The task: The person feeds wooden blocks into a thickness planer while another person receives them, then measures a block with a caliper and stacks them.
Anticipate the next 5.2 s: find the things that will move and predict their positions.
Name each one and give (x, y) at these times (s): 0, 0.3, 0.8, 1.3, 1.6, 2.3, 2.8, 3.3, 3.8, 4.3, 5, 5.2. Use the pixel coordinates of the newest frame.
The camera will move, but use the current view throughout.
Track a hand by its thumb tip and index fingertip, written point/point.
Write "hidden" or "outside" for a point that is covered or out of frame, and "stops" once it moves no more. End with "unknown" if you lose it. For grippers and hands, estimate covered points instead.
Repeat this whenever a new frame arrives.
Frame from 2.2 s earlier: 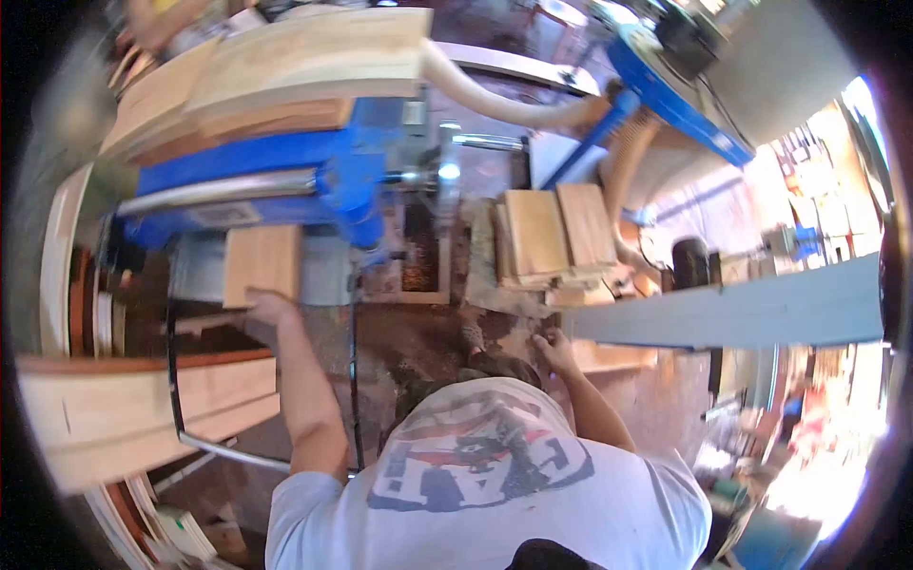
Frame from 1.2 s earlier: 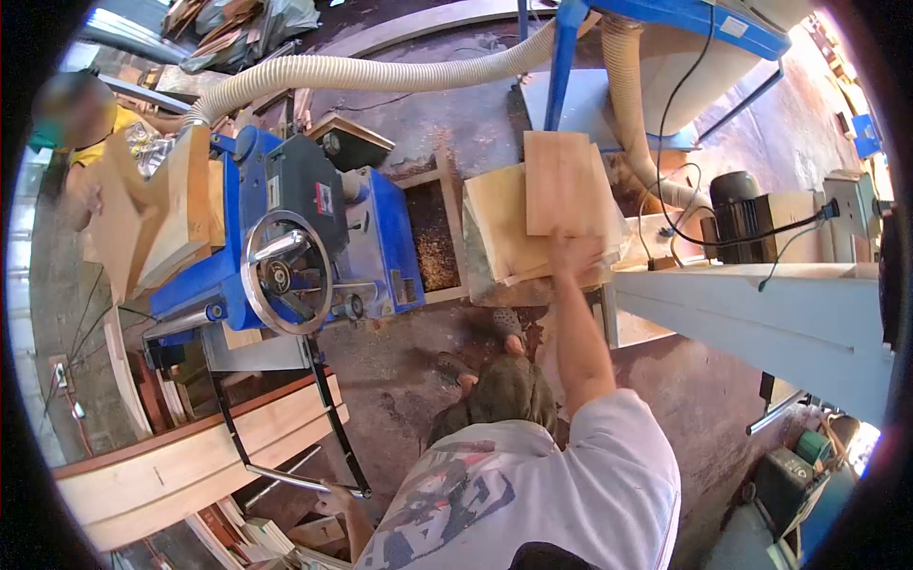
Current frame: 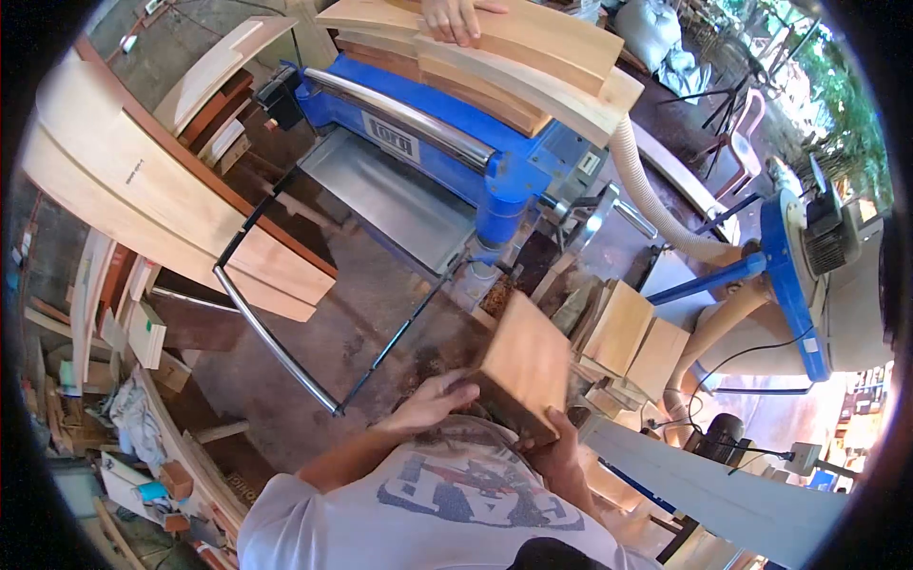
pale pinkish wooden block: (524, 359) (375, 287) (368, 215) (389, 189) (399, 188) (392, 180) hidden hidden hidden hidden hidden hidden
golden wooden block: (618, 328) (618, 328) (618, 328) (618, 328) (618, 328) (629, 329) (610, 323) (611, 323) (614, 317) (614, 317) (433, 302) (353, 264)
left hand: (466, 390)/(470, 370) (352, 339)/(355, 323) (323, 228)/(326, 228) (358, 181)/(336, 199) (368, 181)/(346, 196) (328, 388)/(293, 389) (356, 410)/(321, 399) (363, 391)/(342, 376) (366, 384)/(351, 368) (377, 393)/(368, 382) (396, 377)/(400, 359) (333, 299)/(332, 290)
right hand: (555, 408)/(537, 406) (392, 354)/(392, 348) (464, 371)/(485, 348) (541, 412)/(557, 405) (574, 372)/(590, 375) (601, 349)/(622, 367) (592, 349)/(588, 362) (588, 351)/(586, 362) (585, 332)/(601, 355) (594, 338)/(584, 332) (456, 387)/(450, 382) (375, 341)/(378, 339)

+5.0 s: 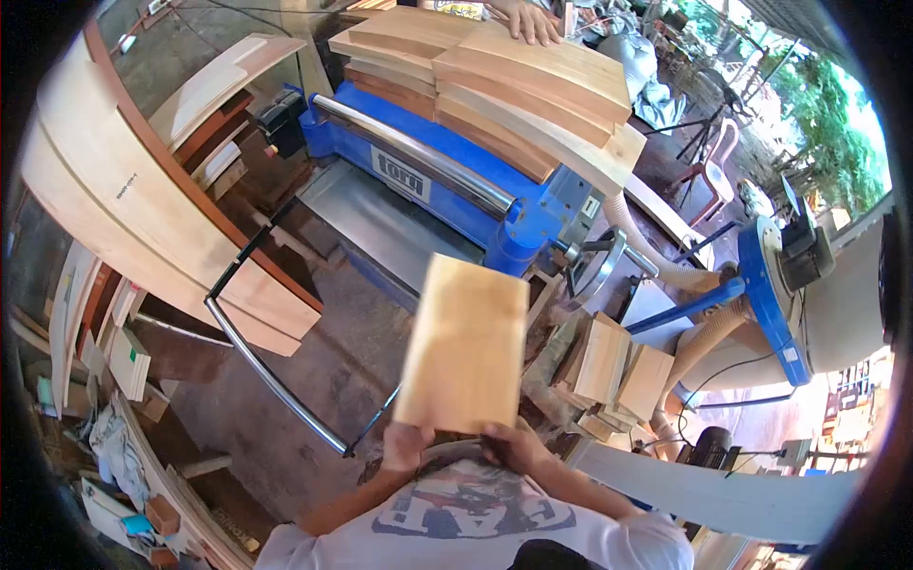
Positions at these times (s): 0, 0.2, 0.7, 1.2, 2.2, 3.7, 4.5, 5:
golden wooden block: (464, 345) (377, 307) (398, 233) (403, 228) (474, 226) hidden hidden hidden
pale wooden block: (602, 359) (602, 359) (602, 359) (602, 359) (583, 382) (396, 230) (416, 223) (416, 223)
left hand: (423, 417)/(421, 399) (351, 341)/(346, 331) (361, 229)/(346, 240) (372, 225)/(344, 231) (458, 402)/(446, 384) (359, 228)/(341, 250) (380, 239)/(353, 251) (342, 395)/(311, 395)
right hand: (488, 423)/(477, 419) (395, 382)/(395, 380) (529, 407)/(543, 396) (585, 399)/(600, 404) (580, 410)/(573, 409) (544, 424)/(551, 421) (620, 418)/(612, 422) (629, 399)/(623, 398)

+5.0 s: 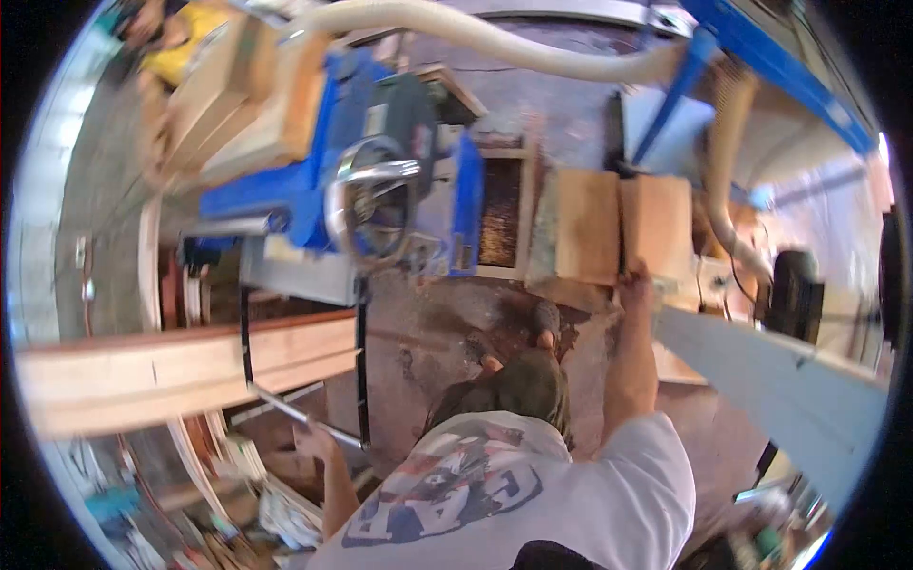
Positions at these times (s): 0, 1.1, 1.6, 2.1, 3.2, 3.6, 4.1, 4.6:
light tan wooden block: (656, 225) (282, 316) (288, 269) (282, 264) hidden hidden hidden hidden
orange-brown wooden block: (586, 225) (586, 225) (586, 225) (586, 225) (587, 218) (566, 220) (559, 234) (401, 390)
left hand: (310, 415)/(297, 423) (271, 343)/(280, 339) (276, 292)/(287, 304) (273, 272)/(268, 297) (318, 415)/(294, 418) (348, 415)/(325, 408) (342, 423)/(326, 414) (362, 401)/(349, 365)
right hand: (643, 262)/(635, 264) (375, 374)/(382, 359) (520, 385)/(537, 372) (533, 315)/(546, 301) (587, 253)/(622, 271) (549, 258)/(557, 274) (553, 267)/(559, 271) (437, 434)/(452, 411)

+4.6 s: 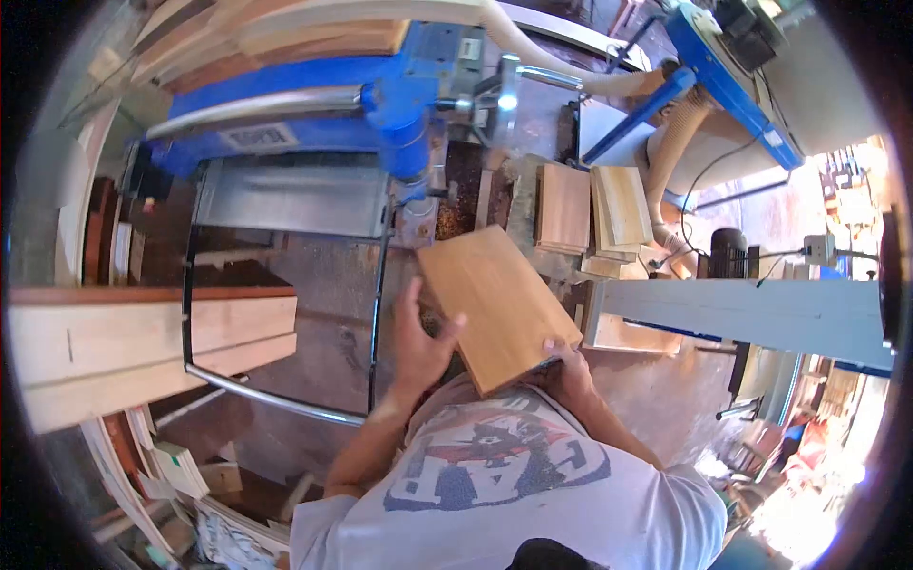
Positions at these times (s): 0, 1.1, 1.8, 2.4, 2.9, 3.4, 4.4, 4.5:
orange-brown wooden block: (496, 306) (273, 198) (282, 180) hidden hidden hidden hidden hidden
pale yellow streaked wooden block: (622, 207) (622, 207) (622, 207) (621, 204) (614, 225) (521, 275) (282, 220) (288, 201)
left hand: (462, 320)/(431, 283) (258, 227)/(251, 245) (279, 206)/(275, 216) (396, 385)/(358, 392) (451, 360)/(420, 356) (524, 321)/(508, 301) (248, 260)/(253, 257) (249, 237)/(250, 251)
right hand: (550, 345)/(536, 331) (432, 305)/(432, 299) (581, 261)/(595, 259) (626, 228)/(654, 224) (617, 241)/(613, 247) (572, 301)/(550, 307) (454, 337)/(462, 306) (478, 330)/(489, 298)

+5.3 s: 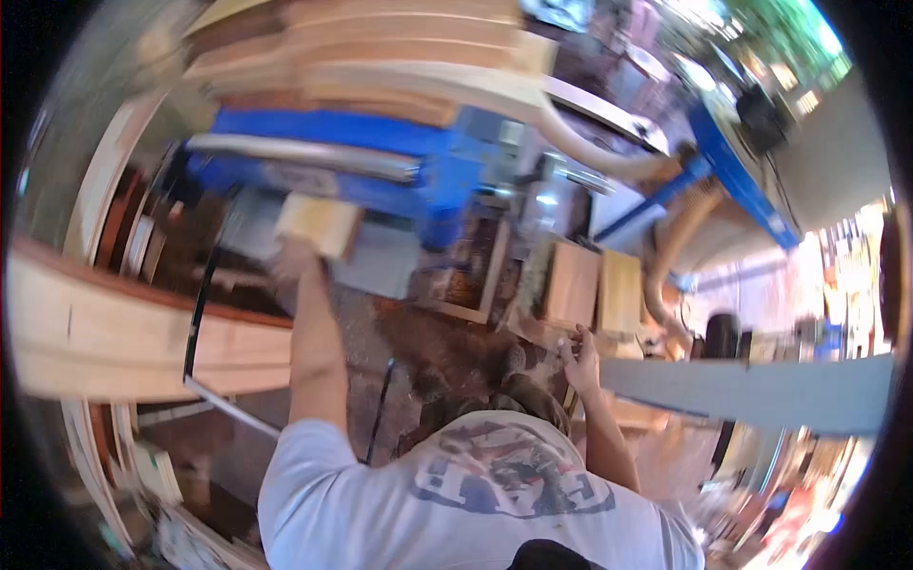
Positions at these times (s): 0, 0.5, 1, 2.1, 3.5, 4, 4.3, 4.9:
yellow wooden block: (619, 292) (619, 292) (607, 322) (341, 331) (321, 225) hidden hidden hidden
pink wooden block: (572, 284) (572, 284) (572, 284) (572, 284) (572, 284) (568, 280) (564, 278) (571, 317)
left hand: (282, 238)/(274, 253) (398, 409)/(356, 419) (469, 420)/(440, 410) (354, 404)/(345, 389) (322, 281)/(299, 287) (488, 366)/(467, 356) (494, 380)/(474, 374) (496, 407)/(481, 389)
right hand: (560, 344)/(575, 329) (623, 320)/(648, 321) (602, 339)/(611, 348) (373, 390)/(373, 378) (563, 346)/(569, 347) (566, 304)/(561, 316) (535, 307)/(534, 311) (573, 335)/(571, 340)

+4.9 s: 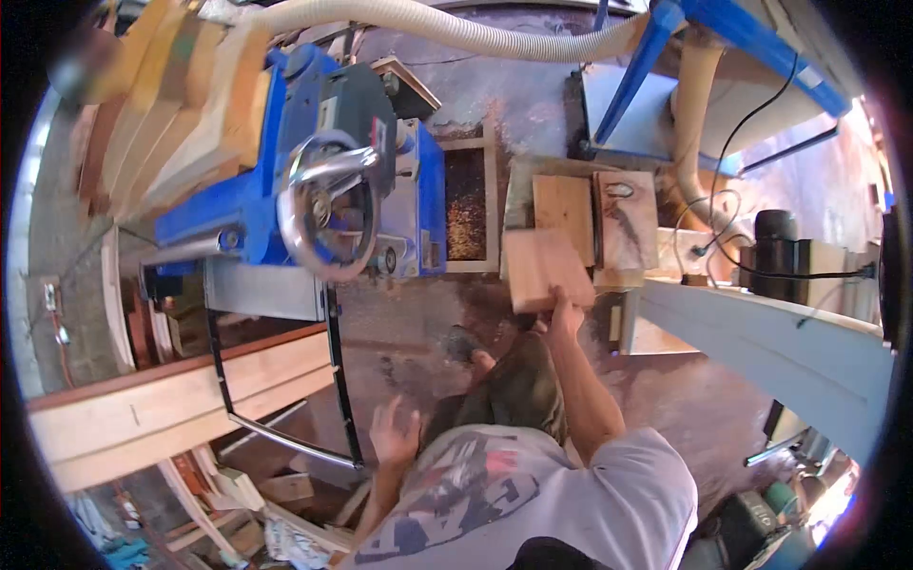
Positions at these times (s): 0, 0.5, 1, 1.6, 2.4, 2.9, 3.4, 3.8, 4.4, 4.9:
pink wooden block: (546, 268) (359, 425) (236, 369) (215, 354) (229, 311) (241, 285) (253, 274) hidden hidden hidden
wooden block with dark knot: (626, 219) (626, 219) (626, 219) (626, 219) (626, 219) (626, 219) (626, 219) (629, 218) (631, 253) (435, 389)
left hand: (420, 417)/(401, 400) (341, 450)/(326, 410) (247, 396)/(249, 375) (225, 381)/(217, 375) (228, 336)/(213, 331) (223, 298)/(228, 314) (270, 340)/(268, 357) (404, 417)/(365, 409) (420, 413)/(400, 398) (397, 470)/(390, 424)
right hand: (552, 290)/(555, 294) (388, 457)/(385, 427) (260, 419)/(244, 410) (420, 391)/(414, 372) (454, 397)/(453, 383) (451, 363)/(457, 350) (593, 317)/(621, 312) (629, 251)/(661, 248) (625, 284)/(623, 289) (486, 427)/(479, 422)

